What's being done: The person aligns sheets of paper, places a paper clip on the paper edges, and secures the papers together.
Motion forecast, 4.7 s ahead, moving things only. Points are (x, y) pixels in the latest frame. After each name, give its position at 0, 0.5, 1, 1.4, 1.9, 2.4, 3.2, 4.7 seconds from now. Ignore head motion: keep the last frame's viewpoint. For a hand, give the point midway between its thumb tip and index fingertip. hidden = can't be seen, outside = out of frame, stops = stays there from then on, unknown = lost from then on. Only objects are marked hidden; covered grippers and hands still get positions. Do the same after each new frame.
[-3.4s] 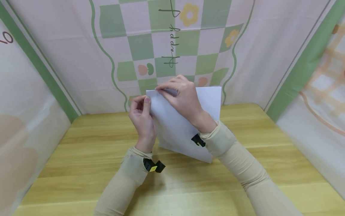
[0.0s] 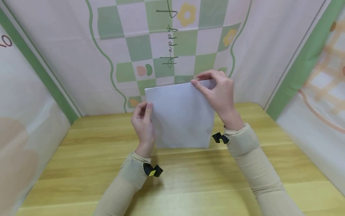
stack of white paper sheets: (182, 116) (182, 118) (183, 113) (182, 114) (180, 113) (179, 116) (177, 117) (179, 124)
small metal paper clip: (157, 91) (157, 90) (157, 88) (158, 86) (155, 85) (153, 86) (153, 84) hidden
left hand: (158, 103) (159, 102) (159, 100) (158, 97) (155, 96) (154, 96) (160, 107) (163, 116)
right hand: (202, 79) (214, 78) (214, 88) (211, 96) (207, 103) (205, 104) (203, 104) (205, 110)

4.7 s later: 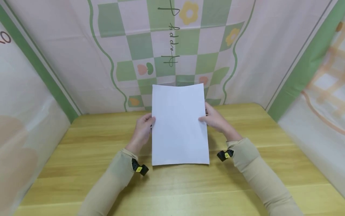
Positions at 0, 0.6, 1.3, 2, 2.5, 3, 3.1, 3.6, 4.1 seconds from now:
stack of white paper sheets: (180, 124) (181, 128) (181, 132) (179, 132) (179, 133) stops
left hand: (163, 116) (165, 120) (166, 124) (165, 124) (165, 125) (165, 127) (165, 127) stops
right hand: (207, 110) (206, 115) (205, 116) (204, 117) (204, 118) (203, 119) stops

